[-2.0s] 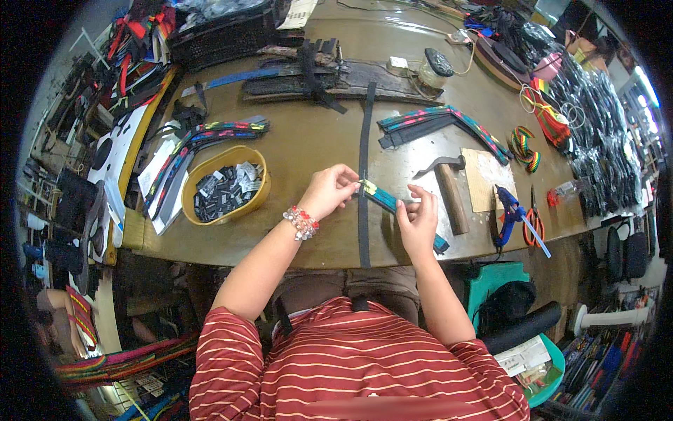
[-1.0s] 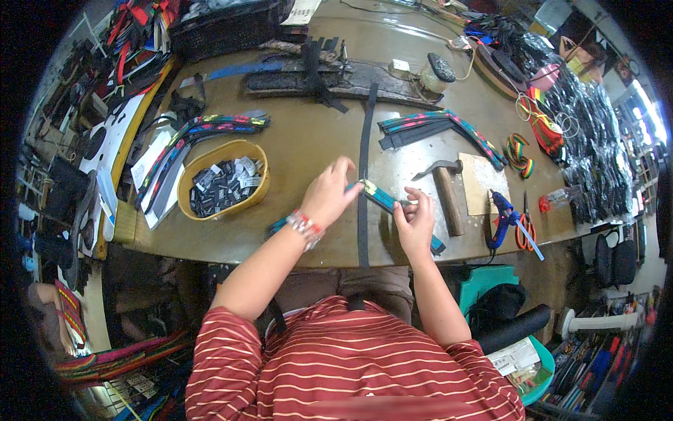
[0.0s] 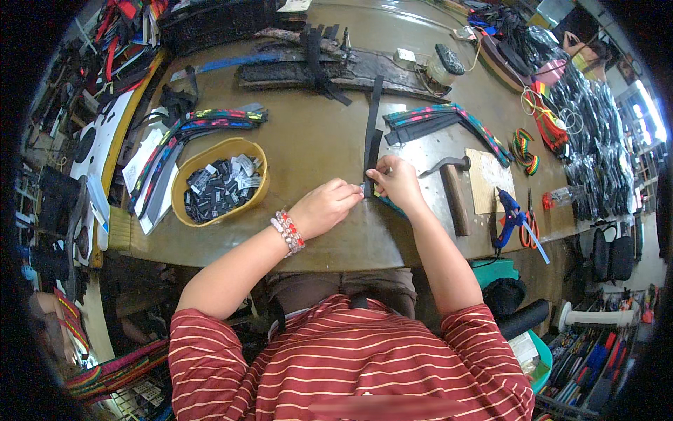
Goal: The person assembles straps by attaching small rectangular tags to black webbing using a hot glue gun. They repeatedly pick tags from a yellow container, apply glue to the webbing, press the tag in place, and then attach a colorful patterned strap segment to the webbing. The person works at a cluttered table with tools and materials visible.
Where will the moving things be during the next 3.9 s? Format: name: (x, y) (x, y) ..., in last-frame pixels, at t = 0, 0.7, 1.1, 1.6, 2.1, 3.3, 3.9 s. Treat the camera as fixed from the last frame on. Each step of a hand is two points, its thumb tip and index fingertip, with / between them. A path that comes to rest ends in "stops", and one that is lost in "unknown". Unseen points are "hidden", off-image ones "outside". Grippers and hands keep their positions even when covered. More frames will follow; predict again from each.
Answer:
teal patterned V-shaped strap: (374, 191) (373, 187) (371, 224) (363, 218) (353, 120) (371, 200) (364, 211)
black webbing strip: (371, 158) (368, 160) (386, 194) (383, 186) (395, 201) (371, 174) (362, 206)
wooden-handled hammer: (453, 192) (453, 192) (460, 181) (393, 248) (457, 187) (463, 197) (463, 197)
left hand: (343, 209)/(361, 196) (351, 211)/(366, 195) (370, 275)/(382, 241) (366, 280)/(381, 244) (363, 145)/(369, 145) (362, 191)/(359, 181) (353, 212)/(359, 207)
right hand: (367, 173)/(377, 175) (383, 182)/(370, 172) (460, 198)/(464, 172) (400, 255)/(396, 225) (453, 205)/(460, 185) (379, 199)/(383, 201) (375, 210)/(373, 194)

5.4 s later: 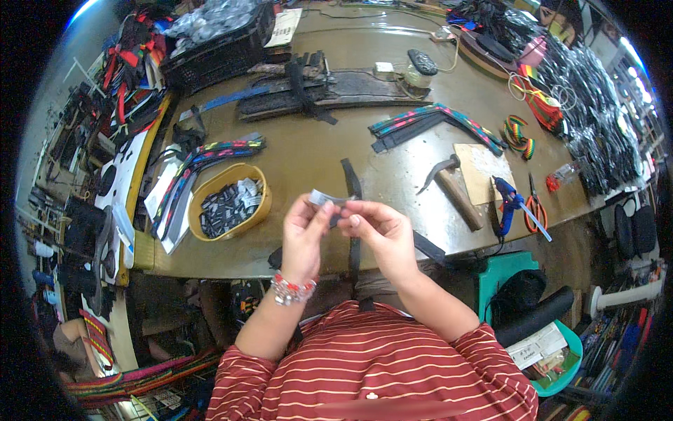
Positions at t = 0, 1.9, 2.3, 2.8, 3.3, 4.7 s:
teal patterned V-shaped strap: (421, 242) (421, 242) (421, 242) (421, 242) (421, 242) (345, 212)
black webbing strip: (355, 200) (355, 200) (355, 200) (355, 200) (355, 200) (355, 215)
small rectangular tag: (327, 200) (341, 195) (342, 197) (344, 204) (366, 232) hidden
blue hot glue gun: (510, 200) (401, 204) (394, 193) (510, 196) stops
left hand: (326, 206)/(324, 200) (330, 197)/(333, 196) (331, 199)/(334, 197) (338, 205)/(341, 204) (358, 228)/(358, 223) (358, 192)/(356, 190)
right hand: (355, 221)/(348, 206) (395, 220)/(413, 209) (395, 213)/(403, 194) (505, 202)/(523, 206) (370, 225)/(374, 228) (376, 229)/(367, 217)

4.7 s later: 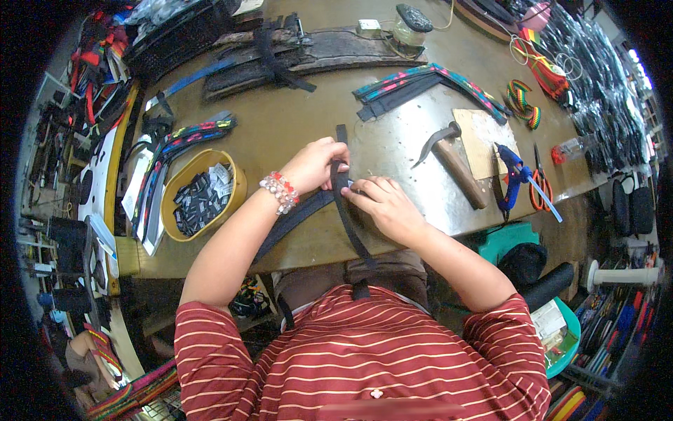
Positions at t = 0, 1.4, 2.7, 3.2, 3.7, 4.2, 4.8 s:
teal patterned V-shaped strap: (330, 194) (336, 249) (170, 137) stops
black webbing strip: (341, 198) (357, 186) hidden hidden hidden hidden hidden
wooden-handled hammer: (454, 165) (440, 133) (432, 133) (437, 138) stops
black webbing strip: hidden hidden (291, 83) (302, 124) (323, 196) (321, 139) (328, 156)
left hand: (345, 166)/(343, 164) (389, 256)/(388, 239) (306, 93)/(283, 79) (308, 127)/(296, 109) (309, 98)/(321, 99) (339, 174)/(331, 147) (349, 197)/(336, 151)
right hand: (367, 208)/(356, 195) (438, 148)/(444, 122) (437, 150)/(445, 133) (348, 164)/(333, 145) (368, 302)/(352, 297) (346, 259)/(340, 249) (355, 264)/(354, 257)

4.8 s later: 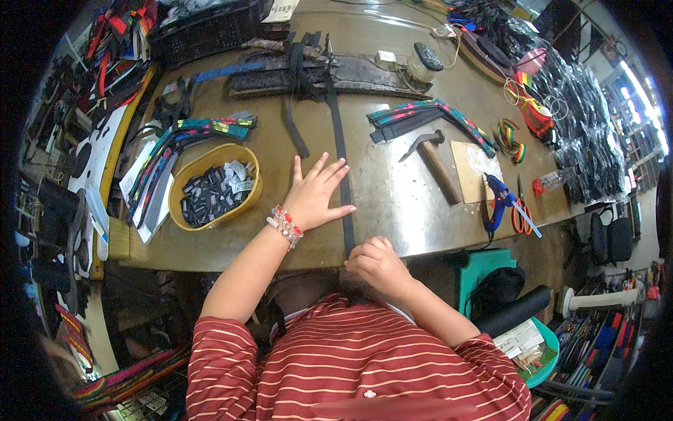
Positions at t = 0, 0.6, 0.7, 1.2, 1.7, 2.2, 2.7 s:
blue hot glue gun: (501, 197) (501, 197) (501, 197) (509, 173) (398, 178) (483, 163) (500, 197)
black webbing strip: (343, 168) (356, 173) (354, 170) stops
left hand: (353, 210)/(345, 167) (362, 211)/(353, 167) (362, 212)/(353, 167) (359, 211)/(353, 166) (366, 214)/(350, 152) (359, 214)/(347, 152) (341, 183)/(322, 138)
right hand: (354, 272)/(354, 266) (364, 272)/(365, 266) (391, 259)/(397, 252) (499, 183)/(510, 183) (389, 197)/(405, 180) (470, 175)/(478, 170) (459, 149)/(461, 145)

